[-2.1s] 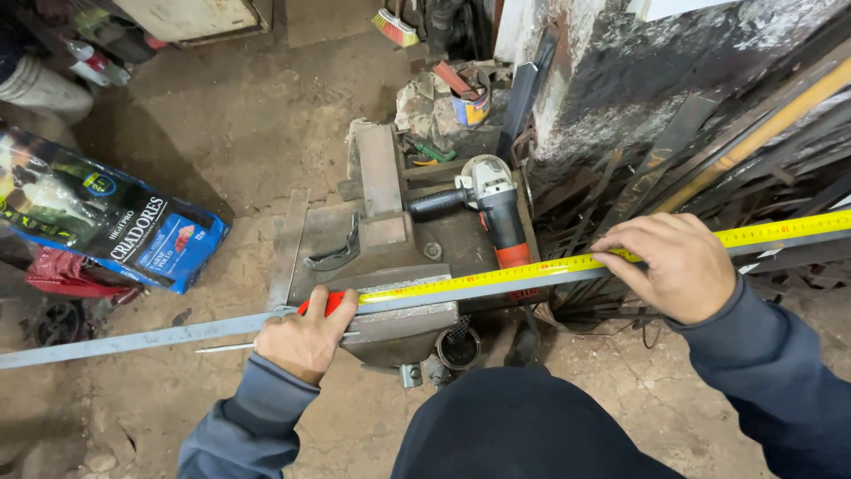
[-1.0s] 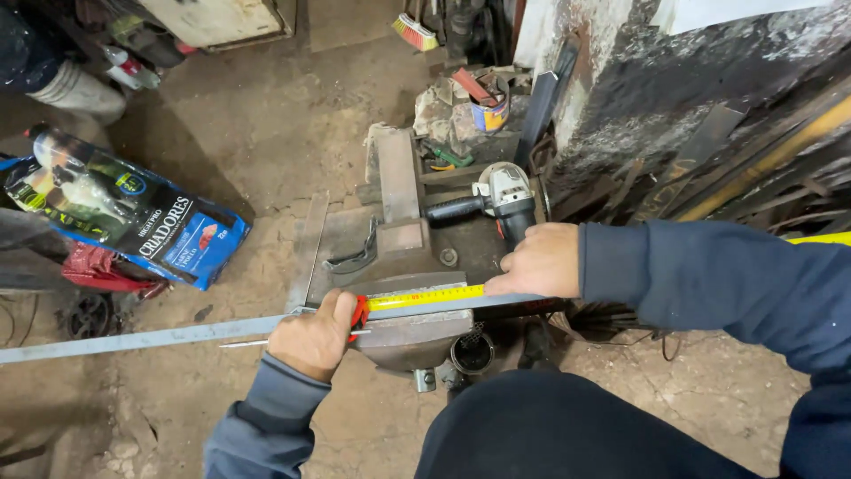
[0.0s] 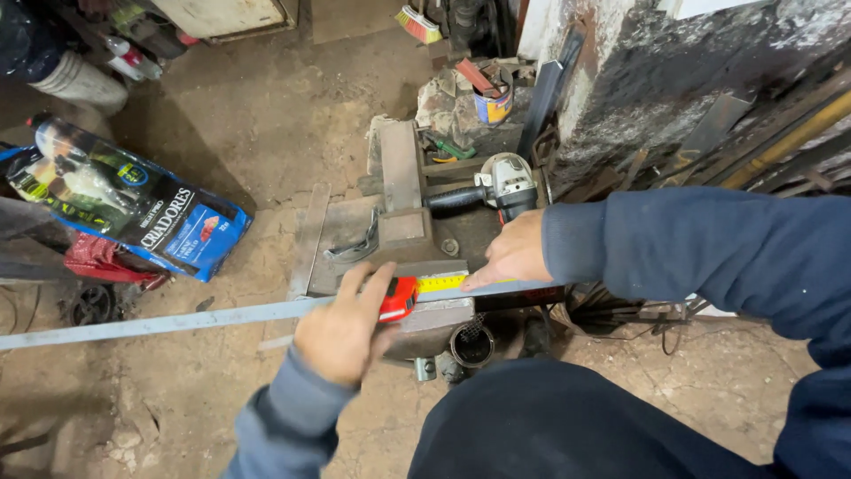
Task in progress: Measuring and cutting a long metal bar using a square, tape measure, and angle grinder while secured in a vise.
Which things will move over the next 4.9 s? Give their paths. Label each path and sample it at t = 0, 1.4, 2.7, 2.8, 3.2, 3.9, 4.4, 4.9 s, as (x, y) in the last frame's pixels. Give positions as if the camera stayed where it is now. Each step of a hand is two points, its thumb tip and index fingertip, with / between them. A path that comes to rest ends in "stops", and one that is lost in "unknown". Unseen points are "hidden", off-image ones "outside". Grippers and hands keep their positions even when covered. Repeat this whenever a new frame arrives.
red tape measure: (395, 298) (399, 302) (399, 302) (399, 302) (399, 302) (399, 302) (400, 288) (421, 304)
thin metal scriber: (316, 334) (448, 355) (453, 358) (453, 359) (450, 354) (458, 359) (395, 366) (389, 342)
left hand: (392, 333)/(395, 277) (479, 316)/(472, 304) (482, 313)/(476, 308) (482, 315)/(474, 309) (482, 313)/(475, 302) (485, 315)/(478, 306) (421, 325)/(421, 310) (421, 337)/(406, 287)
right hand: (502, 277)/(462, 289) (505, 281)/(465, 295) (509, 282)/(465, 296) (508, 279)/(465, 295) (509, 280)/(465, 293) (509, 281)/(468, 293) (507, 273)/(462, 288) (516, 292)/(465, 285)

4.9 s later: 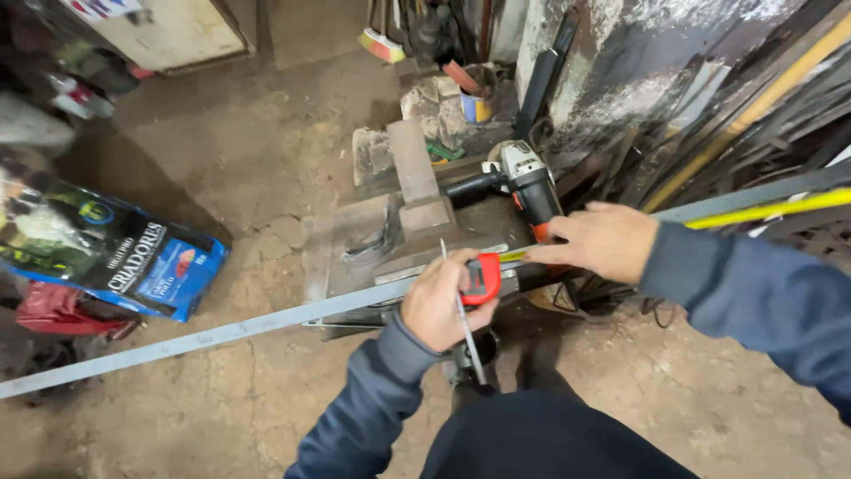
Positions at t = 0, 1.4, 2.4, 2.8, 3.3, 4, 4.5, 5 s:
red tape measure: (479, 278) (232, 407) (343, 287) stops
thin metal scriber: (463, 314) (222, 439) (408, 401) (515, 380) (529, 305) (484, 340) (495, 333) (517, 298)
metal try square: (318, 269) (318, 315) (695, 360) (566, 288) (535, 221) stops
left hand: (493, 306)/(476, 255) (244, 412)/(219, 417) (402, 422)/(414, 404) (560, 397)/(562, 386) (556, 286)/(570, 287) (453, 340)/(500, 329) (444, 364)/(500, 337) (477, 354)/(520, 316)
right hand: (575, 253)/(522, 252) (324, 376)/(323, 350) (650, 460)/(676, 427) (586, 399)/(597, 348) (607, 300)/(561, 220) (597, 291)/(532, 244) stops

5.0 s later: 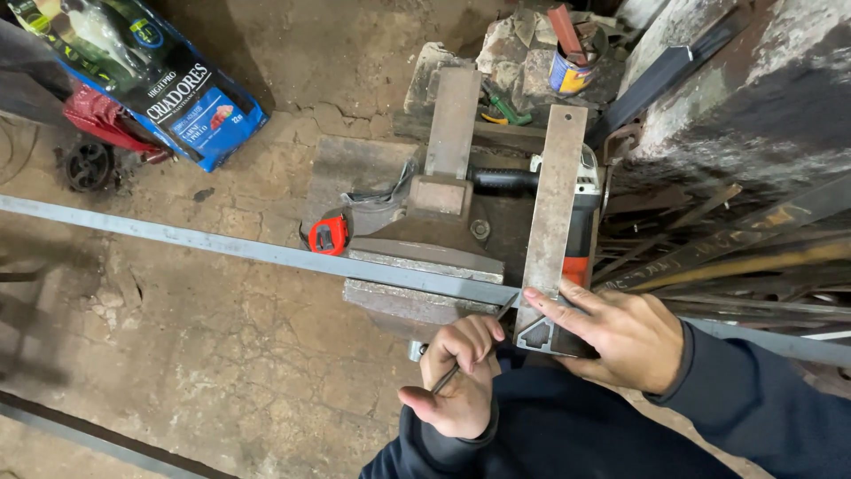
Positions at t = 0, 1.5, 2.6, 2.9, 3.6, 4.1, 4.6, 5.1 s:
thin metal scriber: (468, 351) (291, 478) hidden hidden hidden (322, 265) stops
metal try square: (548, 242) (256, 361) (332, 199) (317, 190) stops
clear safety glasses: (382, 194) (382, 194) (382, 194) (382, 194) (382, 194) (382, 194) (382, 194) (269, 164)
left hand: (392, 400)/(465, 369) (307, 439)/(312, 430) (318, 267)/(313, 233) (376, 244)/(386, 225) (357, 263)/(352, 238) (336, 331)/(327, 317) (349, 206)/(348, 177) (271, 208)/(263, 195)
right hand: (571, 366)/(518, 287) outside/(355, 454) (329, 405)/(322, 386) (333, 409)/(328, 389) (447, 439)/(474, 440) (527, 356)/(540, 347) (474, 414)/(481, 401) (430, 429)/(452, 420)

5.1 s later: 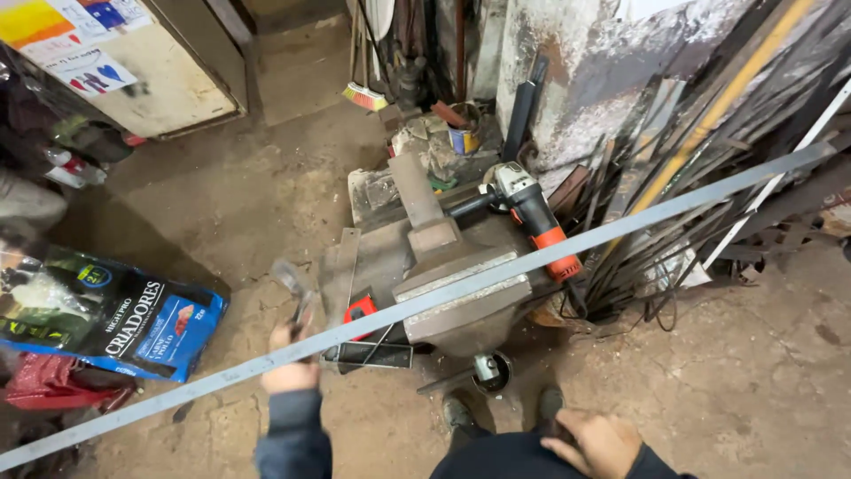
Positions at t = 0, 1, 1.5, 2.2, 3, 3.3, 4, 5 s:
clear safety glasses: (295, 295) outside outside hidden hidden hidden hidden hidden
orange and black angle grinder: (535, 216) (535, 216) (535, 216) (535, 216) (535, 216) (535, 216) (534, 221) (680, 466)
left hand: (309, 334)/(298, 326) outside outside unknown
right hand: (548, 447)/(561, 427) outside/(650, 472) outside unknown

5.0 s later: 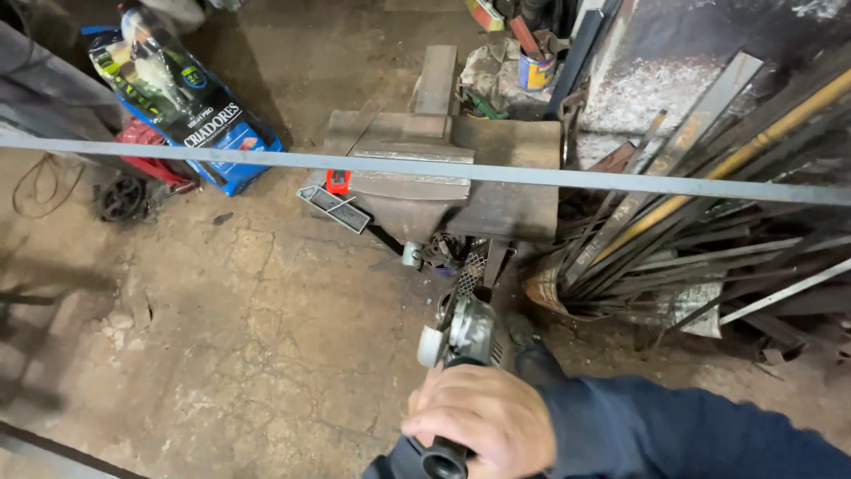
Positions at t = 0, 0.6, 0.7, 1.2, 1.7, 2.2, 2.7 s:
orange and black angle grinder: (465, 357) (473, 230) (478, 205) (485, 219) (482, 192) (485, 196) (489, 202)
right hand: (430, 473)/(433, 424) (442, 333)/(459, 313) (448, 314)/(473, 290) (454, 215)/(478, 252) (453, 256)/(484, 242) (451, 278)/(488, 260) (459, 276)/(483, 256)

